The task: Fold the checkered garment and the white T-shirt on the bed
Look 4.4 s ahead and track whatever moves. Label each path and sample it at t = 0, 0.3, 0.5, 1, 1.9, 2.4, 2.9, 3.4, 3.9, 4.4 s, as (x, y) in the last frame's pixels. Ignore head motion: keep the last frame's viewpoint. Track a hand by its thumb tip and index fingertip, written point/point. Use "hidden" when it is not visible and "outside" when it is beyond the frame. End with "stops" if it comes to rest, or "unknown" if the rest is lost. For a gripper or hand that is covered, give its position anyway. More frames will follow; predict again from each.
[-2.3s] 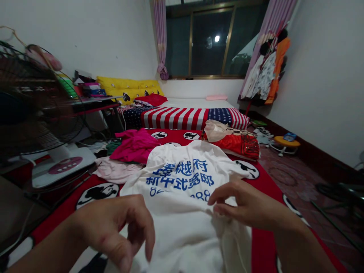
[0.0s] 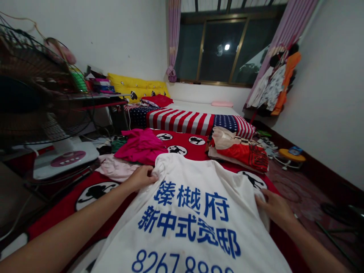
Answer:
white T-shirt with blue print: (188, 227) (190, 228) (190, 228) (189, 224) (192, 211) (192, 211) (191, 212) (189, 212) stops
left hand: (156, 176)/(152, 176) (133, 159)/(134, 157) (138, 154)/(142, 148) (178, 160)/(178, 160) (180, 148)/(183, 146) (196, 175)/(196, 164) (188, 182)/(187, 168) (188, 181)/(186, 168) unknown
right hand: (255, 194)/(257, 197) (280, 199)/(285, 202) (274, 190)/(274, 186) (225, 167)/(224, 168) (228, 161)/(229, 162) (223, 169)/(222, 164) (252, 173)/(252, 173) (240, 210)/(236, 201) (239, 212)/(235, 196) (263, 226)/(264, 226)

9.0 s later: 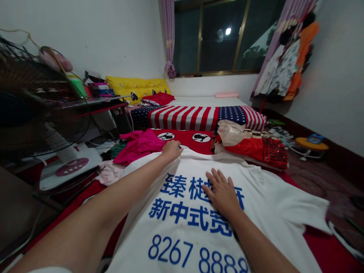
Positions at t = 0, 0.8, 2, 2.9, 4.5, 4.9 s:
white T-shirt with blue print: (195, 218) (199, 216) (197, 218) (179, 220) (212, 234) (221, 228)
left hand: (184, 150)/(182, 149) (173, 152)/(173, 146) (127, 208)/(122, 214) (91, 271)/(111, 248) outside outside
right hand: (204, 185)/(207, 173) (204, 184)/(207, 173) (205, 184)/(207, 173) (152, 177)/(156, 171) (197, 145)/(198, 142) (206, 163)/(208, 161)

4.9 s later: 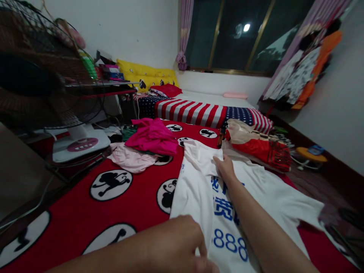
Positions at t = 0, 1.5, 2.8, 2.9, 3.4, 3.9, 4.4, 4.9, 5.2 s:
white T-shirt with blue print: (225, 212) (213, 192) (219, 200) (220, 201) (220, 201) (220, 201) (219, 205) (219, 219) (221, 221)
left hand: (217, 268)/(208, 271) (206, 185)/(197, 169) (207, 186)/(201, 169) stops
right hand: (213, 157)/(214, 156) (184, 142)/(190, 143) (215, 146)/(217, 147) (217, 150)/(218, 151) (219, 150)/(221, 152) (220, 153)/(220, 153) (189, 150)/(190, 144) (217, 185)/(213, 174) (219, 214)/(211, 199)

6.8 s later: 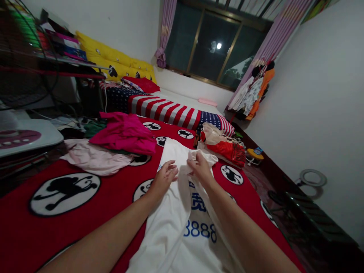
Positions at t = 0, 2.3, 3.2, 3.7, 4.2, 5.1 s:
white T-shirt with blue print: (187, 211) (182, 223) (185, 194) (186, 189) (184, 189) (183, 191)
left hand: (178, 168)/(176, 162) (182, 172)/(179, 167) (192, 165)/(190, 157) (193, 172)/(198, 172) (186, 156)/(184, 158) (174, 155)/(173, 151)

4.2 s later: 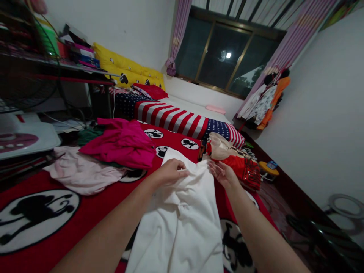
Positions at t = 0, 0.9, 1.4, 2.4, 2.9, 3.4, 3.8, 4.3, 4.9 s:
white T-shirt with blue print: (182, 216) (181, 218) (182, 222) (180, 228) (184, 227) (184, 229) (181, 229) (183, 224) (183, 221)
left hand: (188, 173)/(185, 176) (174, 170)/(173, 164) (169, 165)/(169, 164) (206, 179)/(212, 176) (218, 173)/(212, 173) (218, 173)/(220, 168) (202, 169)/(209, 170) (206, 176)/(211, 175) (204, 177)/(210, 175)
right hand: (216, 162)/(216, 164) (215, 170)/(216, 175) (205, 194)/(204, 192) (196, 215)/(195, 199) (197, 217)/(196, 200) (197, 216)/(197, 200) (196, 216)/(196, 200) (217, 201)/(214, 193) (223, 181)/(220, 183)

